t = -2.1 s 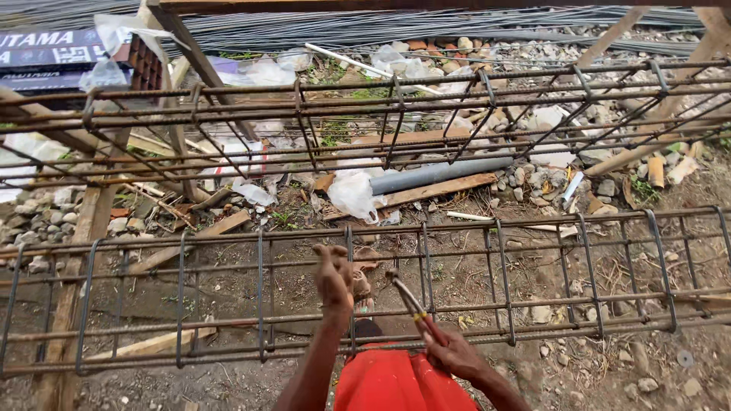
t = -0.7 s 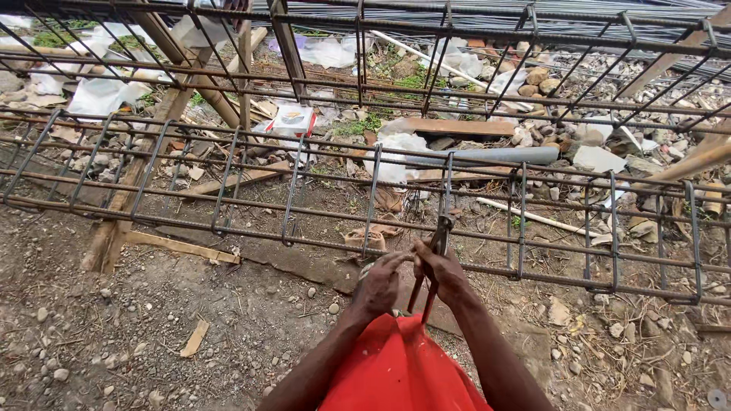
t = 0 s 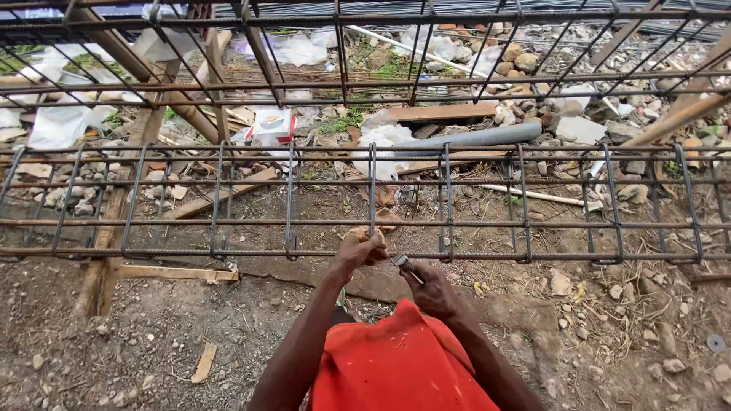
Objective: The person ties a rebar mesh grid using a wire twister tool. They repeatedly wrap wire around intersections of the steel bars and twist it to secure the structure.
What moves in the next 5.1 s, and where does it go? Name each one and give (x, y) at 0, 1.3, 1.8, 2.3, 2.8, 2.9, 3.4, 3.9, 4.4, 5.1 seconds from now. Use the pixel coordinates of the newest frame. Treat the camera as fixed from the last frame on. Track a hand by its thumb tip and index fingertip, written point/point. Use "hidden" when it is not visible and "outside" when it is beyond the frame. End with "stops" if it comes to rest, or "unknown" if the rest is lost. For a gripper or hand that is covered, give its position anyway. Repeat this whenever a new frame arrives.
red-handled steel tying pincers: (418, 279) (391, 274) (395, 278) (394, 284) (395, 285) (394, 286) (391, 275) stops
thin dark tie wire: (402, 217) (408, 209) (412, 204) (411, 205) (410, 209) (411, 210) (410, 207) stops
left hand: (380, 234)/(381, 247) (365, 241)/(365, 250) (370, 244)/(368, 249) (365, 241)/(366, 247) (362, 238)/(363, 243) (362, 238)/(363, 243) (370, 256)/(367, 261) (376, 260)/(376, 261) (380, 250)/(368, 250) (376, 239)/(372, 247)
right hand: (402, 277)/(404, 282) (373, 267)/(375, 266) (381, 275)/(381, 275) (379, 270)/(378, 266) (380, 273)/(379, 271) (379, 272)/(377, 272) (380, 267)/(378, 268) (378, 267)/(381, 263) (376, 266)/(378, 267) (378, 264)/(378, 268)

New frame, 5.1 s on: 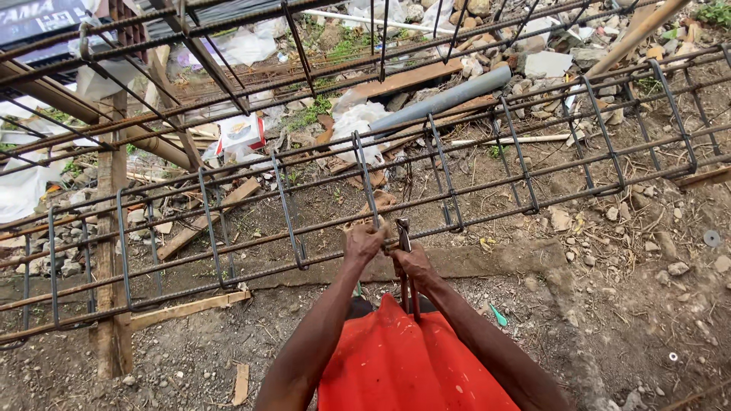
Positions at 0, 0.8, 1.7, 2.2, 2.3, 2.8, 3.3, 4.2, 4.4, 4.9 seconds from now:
red-handled steel tying pincers: (407, 263) (404, 262) (401, 268) (395, 276) (391, 278) (382, 274) (390, 273) (401, 300) (400, 304) (396, 305)
right hand: (392, 253)/(393, 257) (393, 256)/(390, 256) (378, 263)/(388, 258) (384, 255)/(381, 260) (381, 258)/(382, 258) (375, 244)/(375, 253) (380, 250)/(382, 255) (391, 302)/(388, 282) (389, 310)/(387, 290) (384, 296)/(383, 280)

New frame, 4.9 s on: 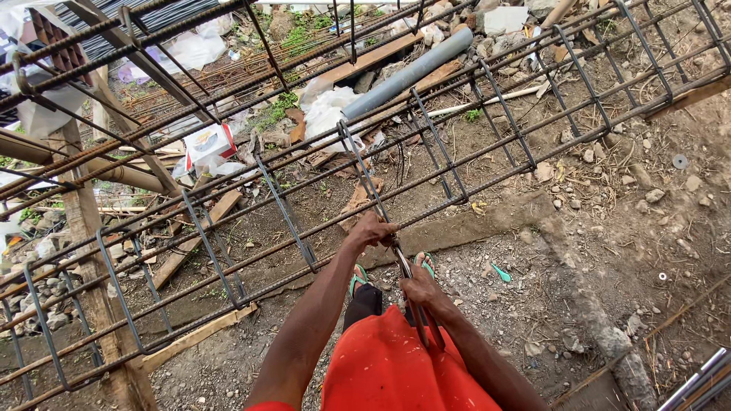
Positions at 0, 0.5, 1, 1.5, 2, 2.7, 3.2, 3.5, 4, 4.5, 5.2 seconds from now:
red-handled steel tying pincers: (416, 290) (421, 286) (422, 284) (431, 286) (435, 287) (445, 266) (442, 234) (440, 223) (442, 219) (441, 268) (450, 275)
left hand: (395, 227)/(388, 237) (393, 225)/(388, 233) (382, 245)/(384, 264) (413, 244)/(421, 251) (422, 248)/(424, 249) (452, 268)/(440, 243) (455, 230)/(446, 222) (446, 214)/(439, 215) (458, 212)/(454, 214) (458, 270)/(463, 253) (456, 262)/(458, 244)
right hand: (402, 284)/(397, 268) (400, 273)/(404, 275) (405, 263)/(404, 272) (420, 272)/(426, 294) (446, 274)/(432, 310) (453, 272)/(453, 279) (446, 228)/(451, 228) (445, 199)/(444, 201) (473, 220)/(464, 203) (463, 288)/(463, 297) (459, 271)/(456, 287)

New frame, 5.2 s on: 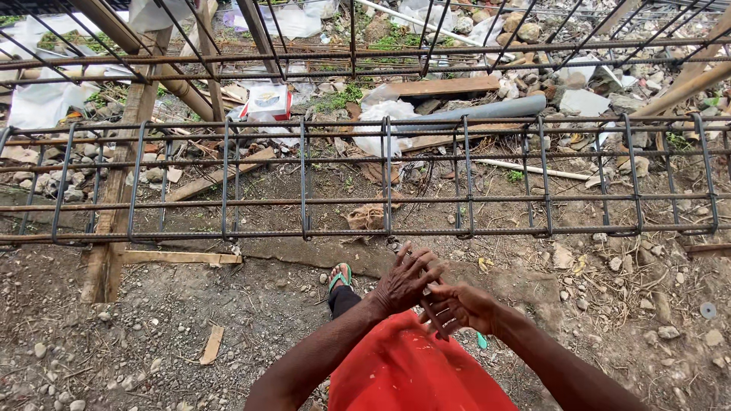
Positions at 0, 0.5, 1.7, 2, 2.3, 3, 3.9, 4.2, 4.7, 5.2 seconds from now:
red-handled steel tying pincers: (423, 291) (423, 284) (435, 259) (436, 246) (439, 263) (428, 281) (414, 294) (447, 298) (490, 263) (447, 187)
left hand: (434, 284)/(443, 266) (436, 281)/(450, 271) (443, 268)/(449, 252) (448, 268)/(458, 250) (446, 278)/(460, 265) (454, 294)/(448, 282) (422, 308)/(416, 303) (440, 312)/(447, 289) (381, 202)/(377, 200) (398, 189)/(385, 199)
right hand: (432, 289)/(423, 304) (439, 292)/(429, 302) (448, 268)/(452, 284) (454, 253)/(459, 251) (464, 288)/(474, 268) (448, 291)/(441, 296) (426, 312)/(426, 311) (452, 329)/(454, 333) (471, 268)/(467, 272) (443, 168)/(434, 173)

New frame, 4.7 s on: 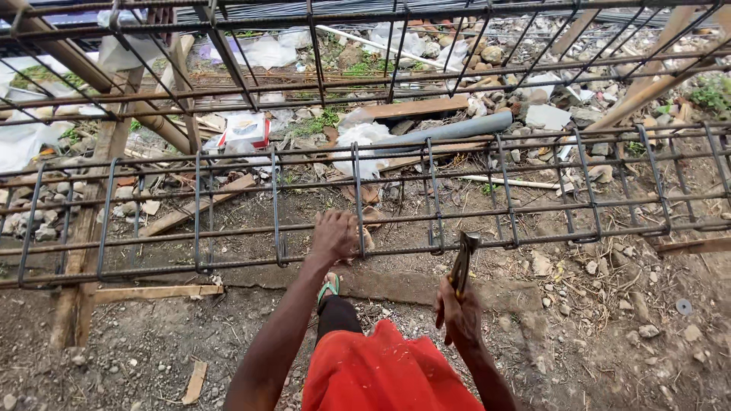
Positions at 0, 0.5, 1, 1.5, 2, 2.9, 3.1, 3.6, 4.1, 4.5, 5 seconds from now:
red-handled steel tying pincers: (460, 276) (415, 206) (435, 175) (402, 195) (419, 171) (402, 212) (401, 207) (393, 201) (392, 183) (400, 147) (351, 233)
thin dark tie wire: (402, 196) (402, 196) (402, 196) (402, 196) hidden hidden hidden hidden hidden (382, 144) (331, 194)
left hand: (356, 223)/(352, 221) (371, 209)/(361, 220) (371, 215)/(358, 227) (363, 210)/(358, 224) (371, 207)/(359, 219) (367, 210)/(356, 219) (367, 210)/(355, 218) (366, 208)/(355, 218) (366, 212)/(356, 219) (359, 197)/(355, 200) (295, 130)/(314, 133)
right hand: (443, 282)/(440, 287) (411, 188)/(403, 193) (421, 148)/(421, 157) (407, 182)/(405, 186) (425, 144)/(417, 157) (405, 199)/(405, 205) (407, 194)/(405, 201) (391, 185)/(394, 190) (383, 163)/(384, 166) (381, 125)/(377, 131) (341, 234)/(344, 218)

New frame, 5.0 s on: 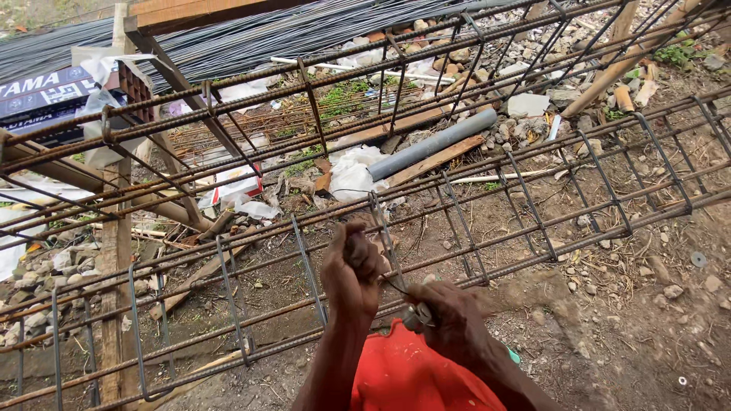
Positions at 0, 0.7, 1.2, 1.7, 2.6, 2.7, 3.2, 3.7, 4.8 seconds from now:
red-handled steel tying pincers: (420, 317) (494, 356) (503, 324) (492, 342) (437, 308) (437, 308) (428, 301) (422, 301) (411, 262)
thin dark tie wire: (394, 285) (437, 343) (509, 342) (499, 357) (456, 343) (456, 343) (456, 340) (449, 345) (468, 337)
left hand: (341, 228)/(363, 229) (364, 211)/(366, 198) (438, 277)/(446, 281) (428, 296)/(433, 301) (395, 249)/(394, 255) (394, 244)/(388, 247) (403, 256)/(401, 259) (402, 262)/(404, 268) (388, 277)/(389, 271)
right hand: (409, 319)/(409, 304) (475, 359)/(480, 373) (470, 314)/(471, 321) (472, 337)/(467, 336) (411, 289)/(408, 284) (416, 290)/(412, 287) (413, 287)/(411, 283) (411, 285)/(408, 283) (407, 281)/(408, 280)

